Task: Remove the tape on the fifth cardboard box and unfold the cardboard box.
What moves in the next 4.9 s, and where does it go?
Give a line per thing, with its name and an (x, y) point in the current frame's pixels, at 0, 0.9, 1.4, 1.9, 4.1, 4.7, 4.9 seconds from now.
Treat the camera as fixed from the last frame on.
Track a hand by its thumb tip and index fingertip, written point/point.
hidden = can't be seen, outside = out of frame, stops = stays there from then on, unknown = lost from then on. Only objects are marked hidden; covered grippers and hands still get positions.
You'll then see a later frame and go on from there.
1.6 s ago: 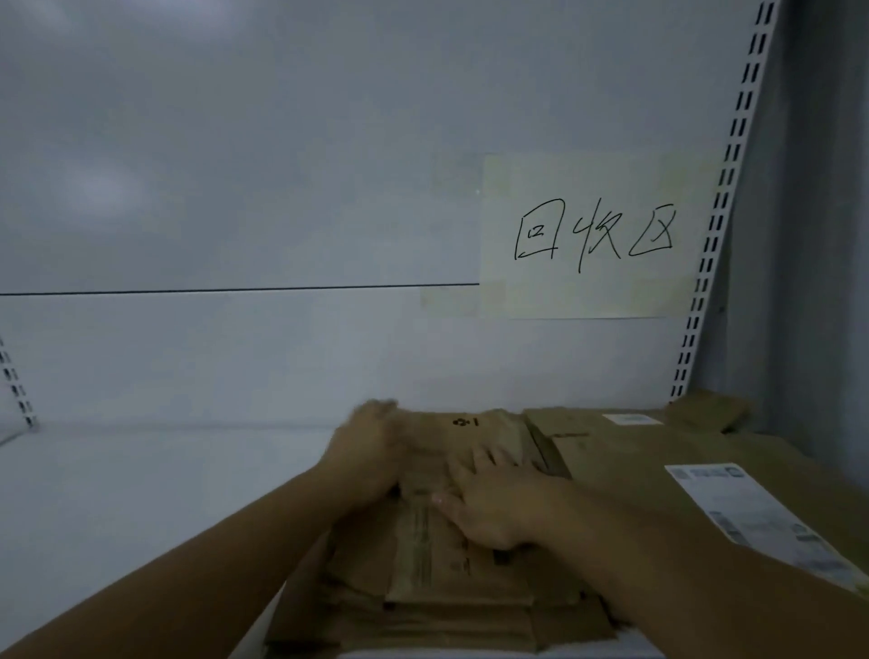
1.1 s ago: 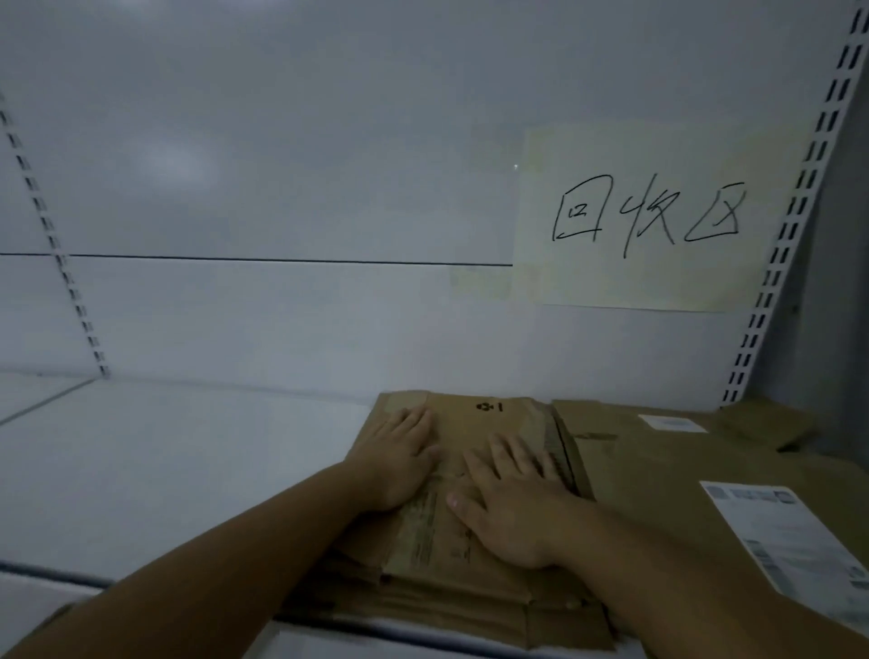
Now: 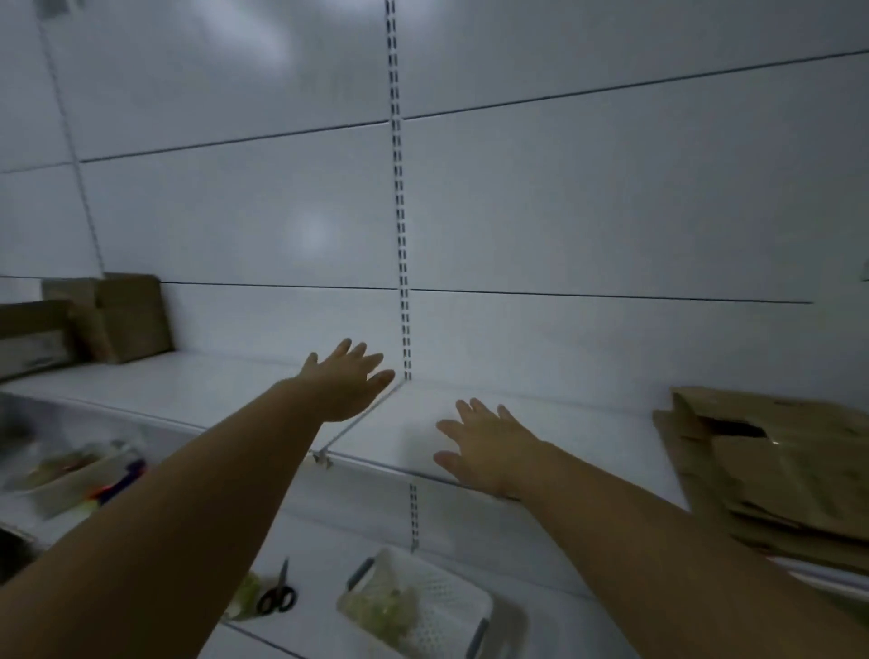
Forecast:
small cardboard box with white label: (33, 340) (33, 340) (33, 340) (33, 340) (199, 342) (198, 366) (185, 364)
strip of clear packing tape: hidden hidden hidden hidden (184, 304) (180, 327) (167, 326)
left hand: (390, 370)/(381, 349) (136, 369)/(137, 351) (44, 360)/(60, 338) (7, 300)/(20, 307) (144, 326)/(153, 326) (132, 328)/(138, 308) (152, 343)/(143, 317)
right hand: (436, 448)/(439, 413) (182, 403)/(189, 380) (111, 371)/(132, 353) (71, 352)/(87, 337) (208, 344)/(192, 345) (218, 358)/(221, 365) (184, 330)/(187, 317)

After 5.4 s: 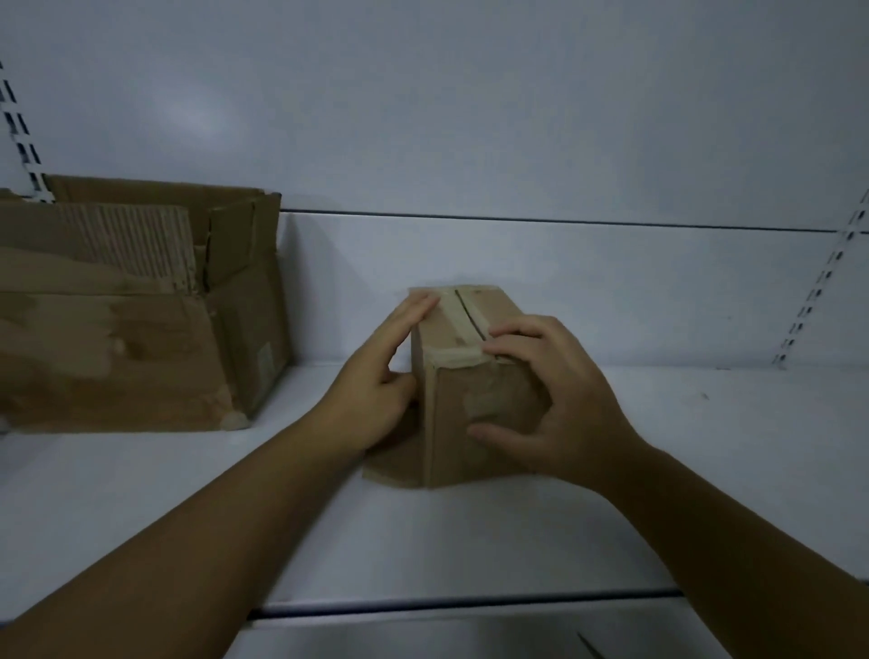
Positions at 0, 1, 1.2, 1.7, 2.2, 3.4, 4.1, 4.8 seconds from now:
small cardboard box with white label: (464, 390) (488, 383) (492, 373) (477, 383) (493, 385) (506, 384) (494, 382) (521, 398)
strip of clear packing tape: (468, 323) (489, 335) (486, 324) (497, 334) (500, 336) (534, 343) (486, 333) (468, 333)
left hand: (418, 370)/(442, 294) (484, 428)/(461, 324) (499, 411)/(464, 324) (502, 418)/(481, 320) (516, 422)/(496, 333) (514, 434)/(497, 332) (449, 396)/(454, 282) (451, 313)/(448, 325)
right hand: (466, 419)/(482, 334) (560, 385)/(551, 397) (523, 384)/(540, 342) (492, 393)/(494, 377) (507, 400)/(516, 368) (592, 314)/(578, 317) (549, 321)/(514, 331) (497, 369)/(482, 328)

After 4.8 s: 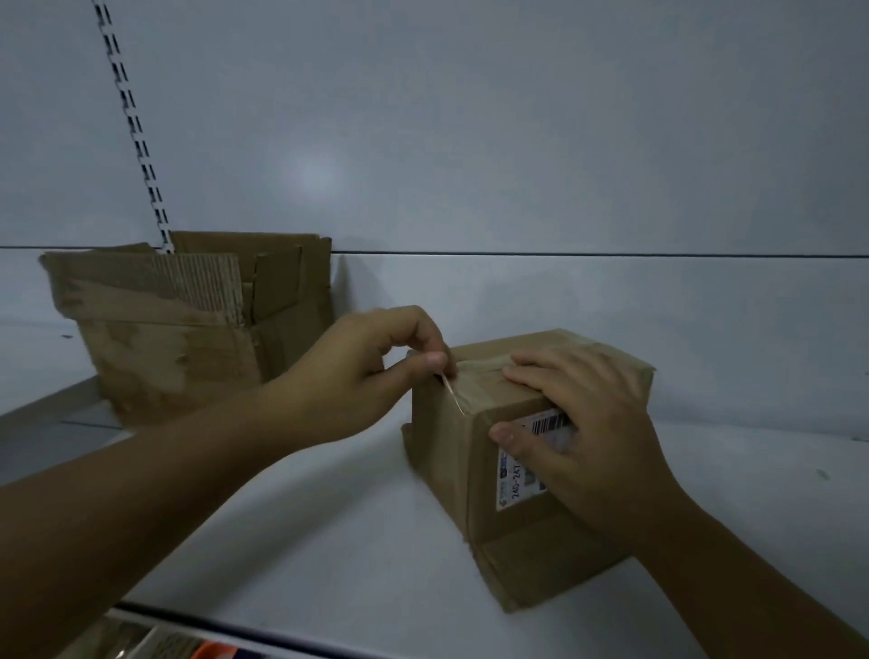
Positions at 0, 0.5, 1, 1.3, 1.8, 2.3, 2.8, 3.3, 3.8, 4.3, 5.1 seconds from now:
small cardboard box with white label: (523, 448) (519, 450) (520, 453) (520, 450) (512, 451) (499, 452) (499, 448) (494, 453) (491, 454) (486, 459) (499, 461)
strip of clear packing tape: (472, 372) (487, 366) (485, 372) (484, 367) (452, 359) (476, 377) (482, 383) (477, 373) (480, 367) (487, 377) (489, 362)
left hand: (445, 351)/(448, 363) (465, 443)/(496, 393) (479, 405)/(481, 403) (490, 382)/(478, 388) (407, 310)/(437, 277) (451, 393)/(468, 378) (507, 370)/(484, 388) (500, 360)/(533, 327) (455, 304)/(452, 294) (478, 437)/(480, 380) (450, 430)/(468, 410)
right hand: (494, 413)/(500, 367) (487, 422)/(496, 374) (497, 420)/(500, 375) (496, 419)/(499, 370) (497, 425)/(496, 370) (518, 398)/(514, 385) (478, 447)/(485, 405) (466, 357)/(474, 353) (460, 353)/(486, 389) (471, 354)/(484, 382) (494, 340)/(490, 367)

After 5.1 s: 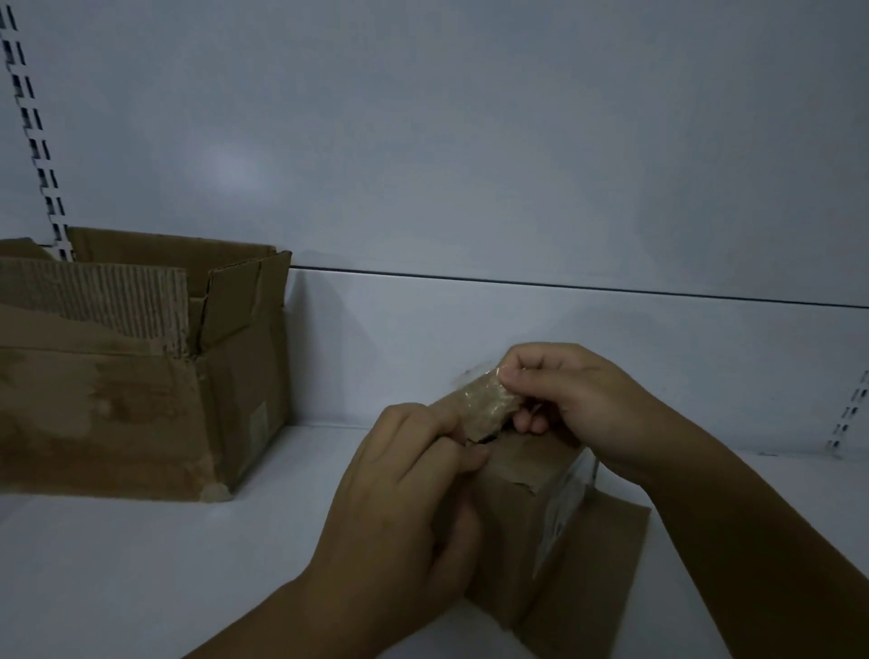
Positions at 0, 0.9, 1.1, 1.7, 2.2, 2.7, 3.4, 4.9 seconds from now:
small cardboard box with white label: (513, 514) (544, 515) (539, 529) (449, 492) (434, 487) (431, 496) (451, 516) (457, 483)
strip of clear packing tape: (486, 399) (594, 359) (613, 355) (572, 363) (575, 330) (575, 330) (558, 394) (523, 382)
left hand: (456, 480)/(473, 456) (545, 404)/(463, 426) (611, 465)/(540, 411) (427, 467)/(490, 382) (453, 473)/(469, 385) (451, 485)/(465, 389) (553, 464)/(525, 407) (534, 367)/(518, 381)
right hand: (492, 377)/(497, 409) (654, 294)/(616, 317) (669, 294)/(594, 320) (640, 311)/(619, 302) (513, 481)/(489, 426) (503, 470)/(519, 474) (518, 400)/(527, 408) (527, 392)/(513, 406)

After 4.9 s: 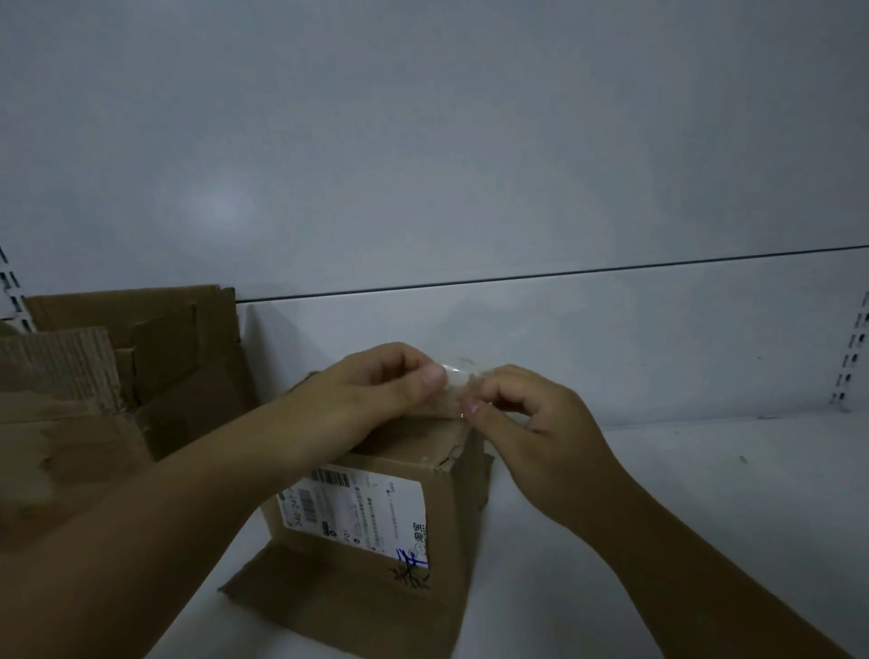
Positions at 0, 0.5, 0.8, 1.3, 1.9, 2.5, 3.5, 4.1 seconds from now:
small cardboard box with white label: (377, 505) (387, 509) (405, 510) (431, 504) (451, 495) stops
strip of clear packing tape: (459, 387) (490, 370) (497, 374) (535, 372) (620, 320) (542, 354) (534, 367) (564, 352)
left hand: (451, 373)/(456, 386) (484, 429)/(448, 361) (489, 443)/(442, 360) (495, 455)/(493, 371) (496, 456)/(515, 396) (521, 250)/(564, 267) (518, 335)/(511, 276) (492, 305)/(505, 354)
right hand: (464, 397)/(461, 411) (503, 361)/(491, 390) (519, 357)/(505, 390) (570, 349)/(559, 368) (643, 306)/(624, 326) (602, 300)/(586, 317) (576, 317)/(585, 289) (606, 318)/(578, 327)

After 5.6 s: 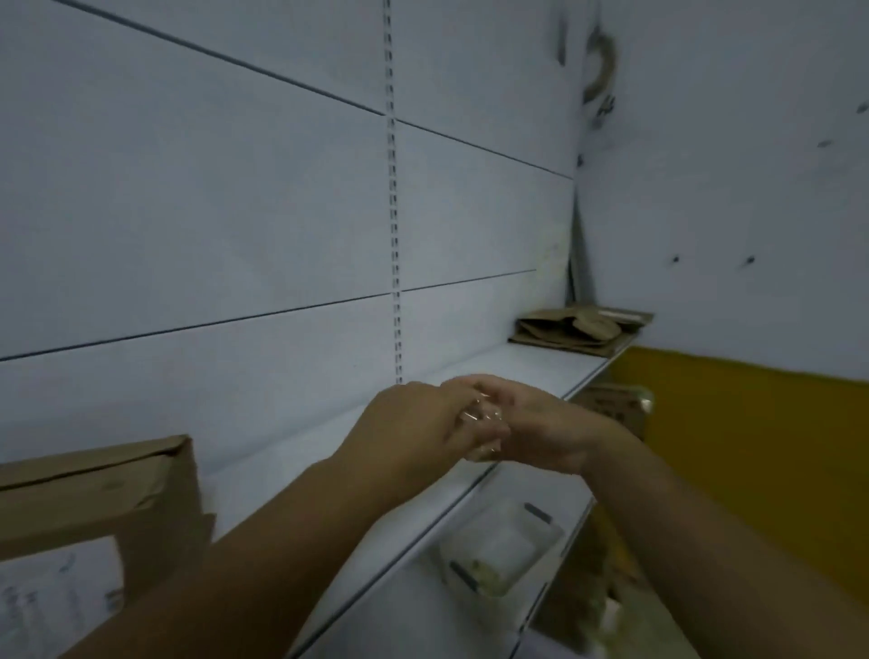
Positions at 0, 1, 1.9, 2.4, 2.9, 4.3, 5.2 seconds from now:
small cardboard box with white label: (88, 543) (88, 543) (88, 543) (88, 543) (88, 543) (225, 464) (160, 573)
strip of clear packing tape: (482, 419) (496, 543) (506, 578) hidden hidden hidden hidden
left hand: (504, 410)/(497, 388) (511, 553)/(500, 531) (502, 555)/(488, 561) (629, 500)/(616, 470) (396, 411)/(371, 369) (187, 590)/(221, 556) (85, 622)/(28, 656)
right hand: (462, 412)/(435, 392) (563, 525)/(563, 531) (551, 551)/(541, 535) (614, 517)/(602, 487) (382, 496)/(354, 442) (290, 335)/(271, 359) (225, 464)/(231, 488)

